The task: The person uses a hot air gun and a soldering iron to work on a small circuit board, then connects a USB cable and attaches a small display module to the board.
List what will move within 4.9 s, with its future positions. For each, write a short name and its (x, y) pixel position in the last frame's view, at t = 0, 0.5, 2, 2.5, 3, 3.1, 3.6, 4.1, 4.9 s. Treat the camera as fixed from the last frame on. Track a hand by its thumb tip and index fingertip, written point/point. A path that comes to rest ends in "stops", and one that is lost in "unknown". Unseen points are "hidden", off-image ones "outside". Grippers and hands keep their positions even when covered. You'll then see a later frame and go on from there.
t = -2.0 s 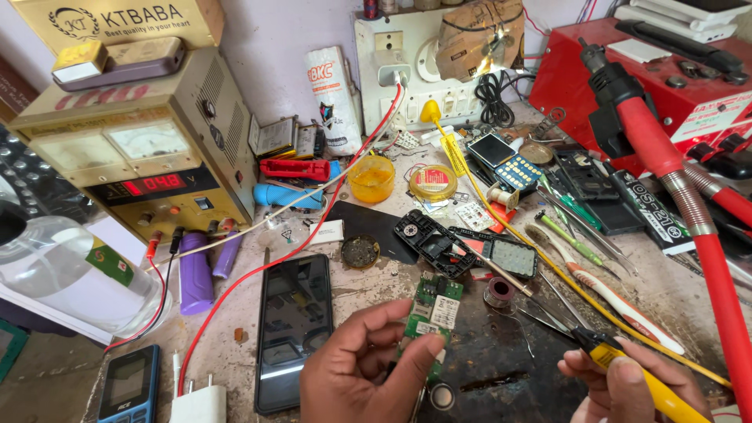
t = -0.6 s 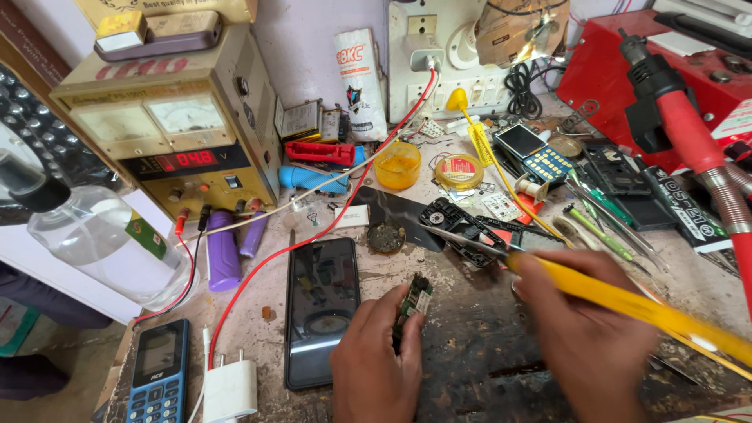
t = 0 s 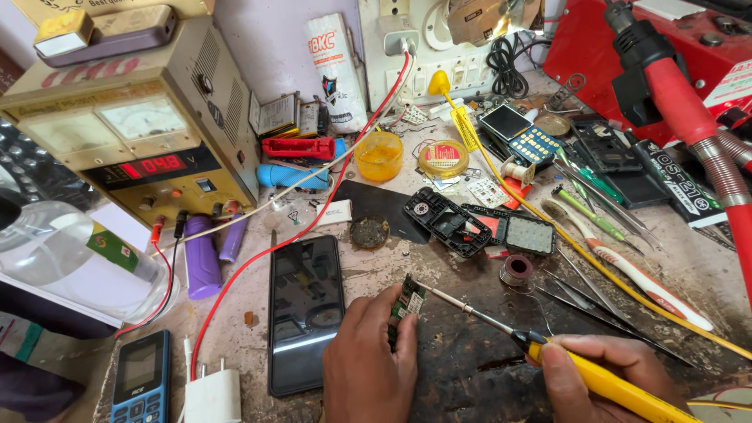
right hand: (556, 351)/(575, 348) (557, 336)/(568, 340) (556, 341)/(569, 342) (554, 341)/(568, 343) (553, 343)/(569, 341) (552, 342)/(568, 340) (552, 342)/(566, 340) (559, 333)/(569, 337) (557, 330)/(567, 335)

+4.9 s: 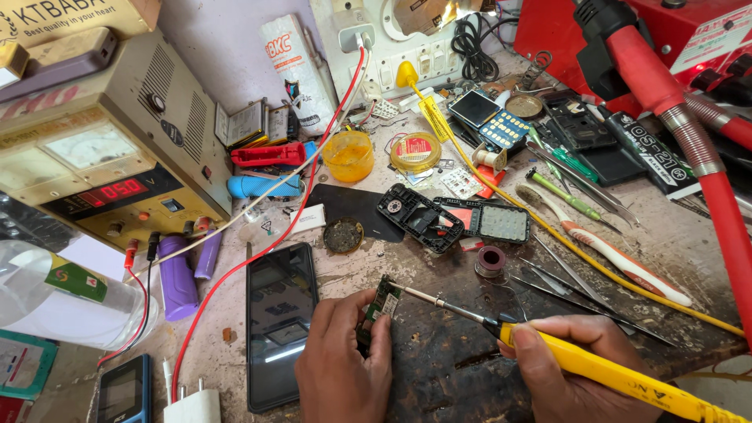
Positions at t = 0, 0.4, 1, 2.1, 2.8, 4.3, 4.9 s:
small green circuit board with display: (382, 304) (380, 304) (380, 304) (380, 305) (381, 305) (378, 306) (397, 315)
yellow soldering iron: (541, 345) (538, 345) (539, 345) (539, 347) (539, 346) (540, 346) outside
left hand: (383, 323)/(367, 287) (383, 321)/(367, 287) (383, 322)/(367, 289) (382, 322)/(366, 286) (382, 323)/(367, 287) (380, 322)/(364, 286) (401, 329)/(380, 293)
right hand: (524, 324)/(536, 327) (524, 325)/(535, 328) (524, 328)/(537, 329) (526, 330)/(536, 331) (521, 326)/(533, 328) (525, 325)/(536, 330) (718, 70)/outside

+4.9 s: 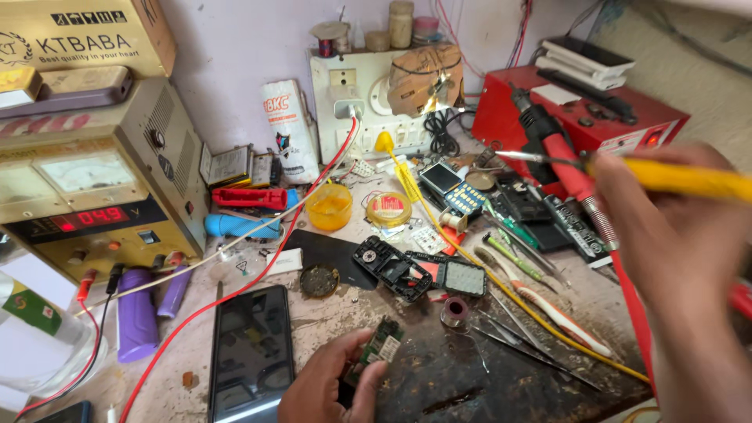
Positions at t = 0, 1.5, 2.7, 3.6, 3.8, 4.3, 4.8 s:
small green circuit board with display: (378, 350) (415, 407) (394, 350) (381, 399) (379, 400) (381, 396) (354, 362)
yellow soldering iron: (629, 172) (504, 142) stops
left hand: (381, 363)/(362, 330) (397, 401)/(340, 301) (398, 390)/(392, 318) (358, 369)/(392, 329) (360, 361)/(395, 332) (360, 355)/(395, 331) (333, 325)/(344, 321)
right hand: (607, 166)/(627, 169) outside/(389, 374) (408, 405)/(417, 351) (425, 349)/(418, 325) (418, 344)/(411, 318) (408, 333)/(406, 311) (441, 364)/(443, 352)

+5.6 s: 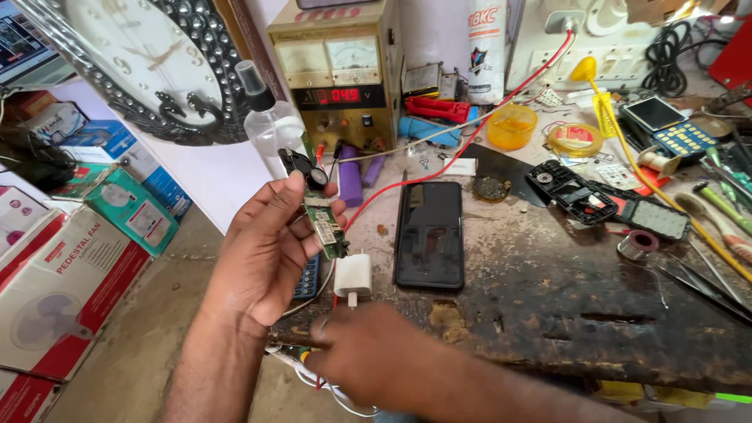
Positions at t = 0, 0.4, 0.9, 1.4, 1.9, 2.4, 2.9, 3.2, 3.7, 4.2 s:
small green circuit board with display: (320, 211) (296, 220) (552, 136) (609, 135) (629, 137) (625, 140) (633, 136) (632, 140) (649, 148) (618, 154)
red USB cable: (370, 200) (337, 223) (375, 208) (362, 211) (379, 206) (375, 205) stops
left hand: (292, 179)/(310, 185) (263, 186)/(285, 188) (531, 89)/(534, 101) (588, 98)/(583, 108) (588, 98)/(598, 105) (611, 125)/(608, 108) (618, 127)/(617, 100) (622, 132)/(620, 106) (649, 157)/(646, 123) (617, 150)/(617, 130)
right hand: (329, 373)/(328, 364) (316, 316)/(317, 309) (589, 148)/(557, 143) (674, 277)/(658, 261) (687, 208)/(699, 172) (683, 200)/(666, 175) (700, 203)/(671, 191) (693, 207)/(667, 192) (691, 220)/(669, 207) (724, 184)/(697, 191)

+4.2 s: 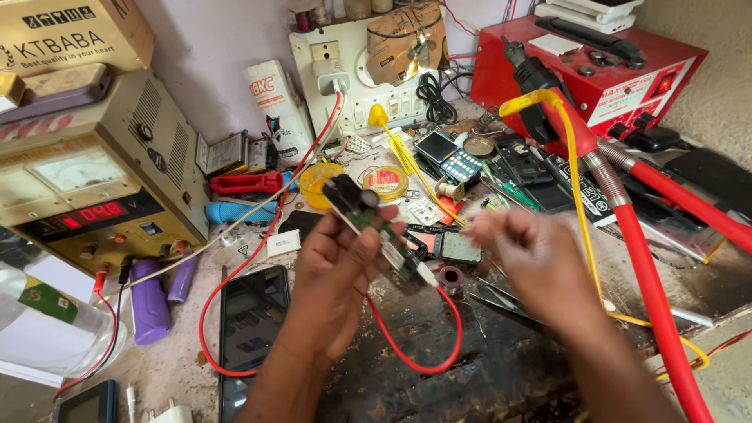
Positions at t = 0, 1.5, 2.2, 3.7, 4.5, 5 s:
small green circuit board with display: (378, 233) (393, 245) (384, 240) (382, 238) (380, 244) (354, 236)
orange phone battery: (449, 208) (439, 204) (441, 258) (477, 240) (477, 246) (477, 246)
left hand: (372, 233)/(371, 206) (377, 234)/(394, 221) (366, 237)/(385, 215) (379, 241)/(379, 207) (365, 236)/(370, 205) (333, 225)/(351, 206)
right hand: (475, 224)/(464, 231) (437, 200)/(427, 192) (420, 250)/(415, 261) (462, 227)/(459, 211) (431, 280)/(431, 272) (411, 305)/(414, 298)

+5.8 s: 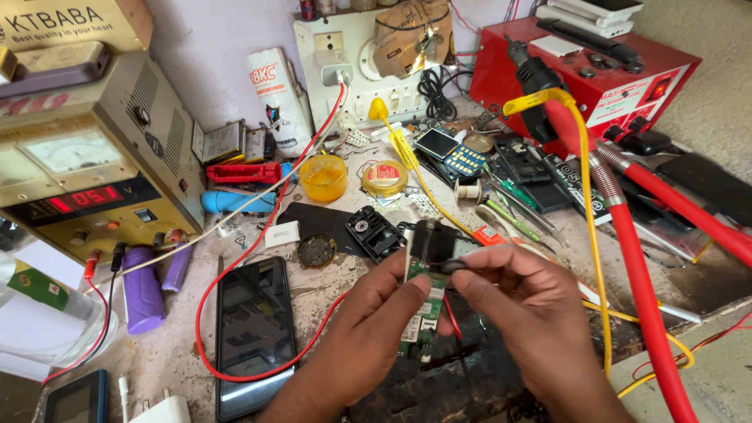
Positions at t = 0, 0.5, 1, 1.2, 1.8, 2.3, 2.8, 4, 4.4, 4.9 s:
small green circuit board with display: (425, 294) (433, 298) (438, 311) (446, 316) (422, 315) (432, 279) (462, 318) (523, 278) (474, 255) (427, 243)
black phone housing: (376, 233) (376, 233) (376, 233) (376, 233) (376, 233) (376, 233) (376, 233) (386, 241) (396, 260) (399, 246)
left hand: (427, 282)/(455, 271) (430, 293)/(458, 286) (416, 269)/(459, 281) (425, 280)/(456, 278) (416, 272)/(432, 271) (413, 269)/(452, 278) (456, 302)/(453, 267) (407, 291)/(367, 193) (415, 317)/(359, 197) (423, 316)/(366, 193)
right hand: (464, 283)/(461, 268) (474, 272)/(476, 257) (465, 274)/(462, 252) (464, 276)/(459, 256) (430, 295)/(438, 258) (436, 307)/(447, 261) (481, 279)/(444, 290) (539, 246)/(503, 241) (469, 227)/(451, 223) (434, 209)/(410, 208)

